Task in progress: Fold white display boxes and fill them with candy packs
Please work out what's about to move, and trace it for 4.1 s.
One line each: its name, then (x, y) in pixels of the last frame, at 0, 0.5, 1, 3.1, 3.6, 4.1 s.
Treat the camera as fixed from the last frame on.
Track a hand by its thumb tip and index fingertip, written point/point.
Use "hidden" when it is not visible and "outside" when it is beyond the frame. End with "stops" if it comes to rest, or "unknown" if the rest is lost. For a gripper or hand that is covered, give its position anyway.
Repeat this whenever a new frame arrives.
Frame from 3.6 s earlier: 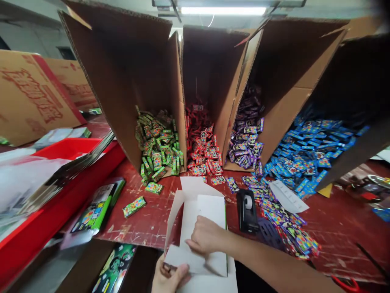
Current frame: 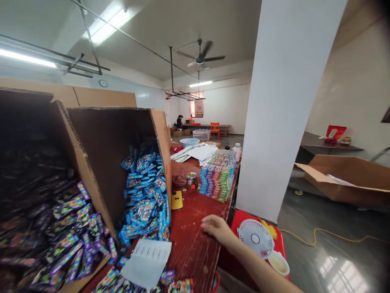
right hand: (200, 228)/(202, 223) (238, 183)/(238, 188) (228, 168)/(223, 177) unknown

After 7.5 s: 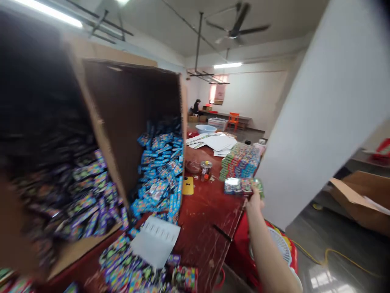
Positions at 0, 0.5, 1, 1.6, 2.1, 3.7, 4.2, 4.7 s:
small stack of multicolored candy packs: (244, 187) (200, 236) hidden hidden hidden hidden hidden hidden
right hand: (255, 182)/(254, 185) (191, 246)/(211, 228) unknown

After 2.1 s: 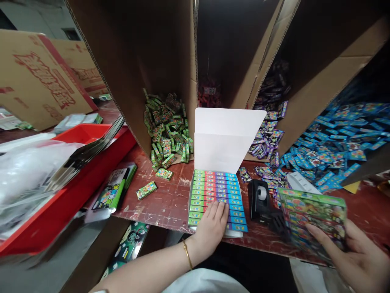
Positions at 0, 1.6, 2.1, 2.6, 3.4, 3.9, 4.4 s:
white display box with green printed lid: (216, 195) (216, 195) (216, 195) (214, 201) (216, 202) (212, 188) (213, 177)
left hand: (220, 224)/(226, 203) (198, 207)/(197, 187) (180, 162)/(189, 160) (201, 227)/(208, 194) (206, 229)/(207, 209) (204, 192)/(197, 163) (258, 231)/(256, 208)
right hand: (308, 227)/(312, 213) (225, 205)/(222, 185) (251, 175)/(247, 169) (231, 234)/(231, 195) (232, 235)/(241, 207) (245, 214)/(244, 171) (278, 204)/(270, 203)

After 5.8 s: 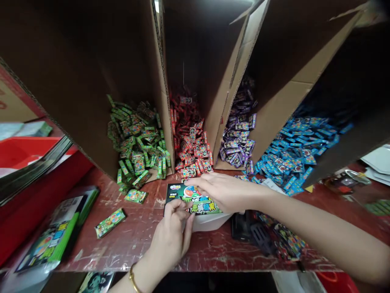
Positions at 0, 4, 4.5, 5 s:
white display box with green printed lid: hidden hidden (146, 228) (196, 195)
right hand: (205, 196)/(186, 186) outside (211, 248)/(214, 182) (220, 203)/(203, 190)

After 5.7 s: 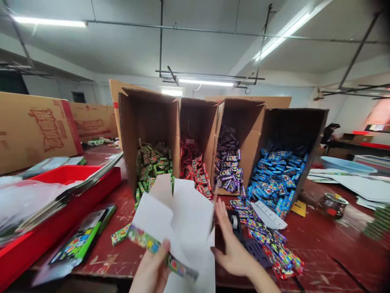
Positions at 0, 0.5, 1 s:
white display box with green printed lid: (177, 232) (181, 267) (182, 276)
left hand: (169, 236)/(168, 229) outside/(154, 290) (169, 265)/(150, 242)
right hand: (215, 232)/(218, 201) (178, 238)/(185, 250) (187, 241)/(179, 231)

